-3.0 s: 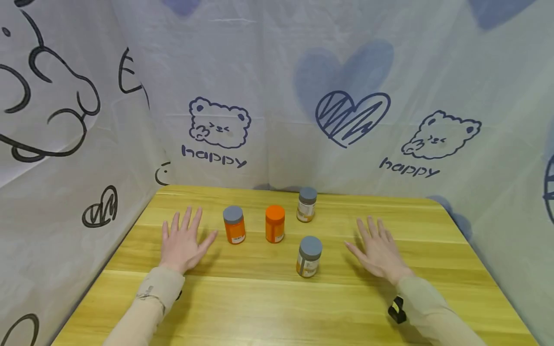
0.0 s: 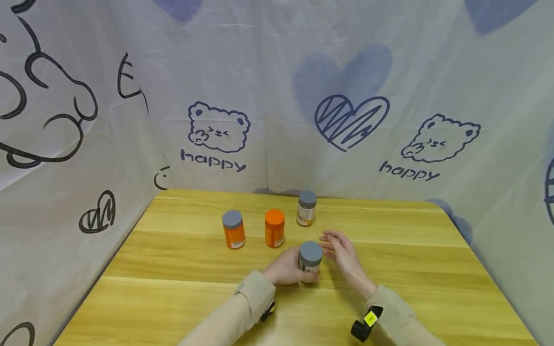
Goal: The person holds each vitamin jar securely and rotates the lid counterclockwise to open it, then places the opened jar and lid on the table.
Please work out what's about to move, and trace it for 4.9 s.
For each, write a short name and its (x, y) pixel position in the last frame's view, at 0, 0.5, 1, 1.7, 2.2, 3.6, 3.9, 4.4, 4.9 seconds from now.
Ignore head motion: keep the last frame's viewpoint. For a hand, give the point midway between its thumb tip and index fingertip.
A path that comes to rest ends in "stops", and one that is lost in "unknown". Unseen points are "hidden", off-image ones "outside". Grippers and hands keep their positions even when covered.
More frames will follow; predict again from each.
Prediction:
clear vitamin jar with white label and gray lid: (309, 262) (305, 261) (299, 258) (297, 259) stops
left hand: (313, 261) (310, 256) (301, 256) (295, 257) (296, 258) (295, 264) stops
right hand: (322, 231) (318, 229) (309, 232) (296, 241) (300, 243) (299, 249) stops

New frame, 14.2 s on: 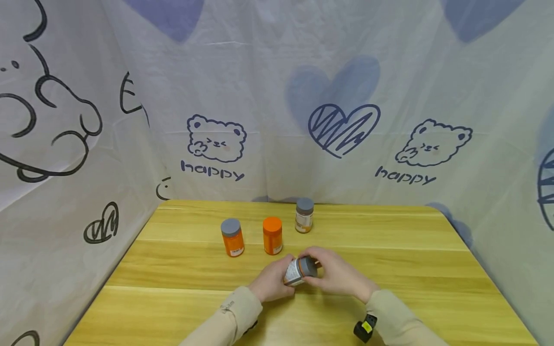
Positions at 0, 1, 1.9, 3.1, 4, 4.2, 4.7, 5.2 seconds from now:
right hand: (298, 264) (295, 264) (297, 255) (298, 264) (295, 262) (293, 258) (291, 253) (295, 258)

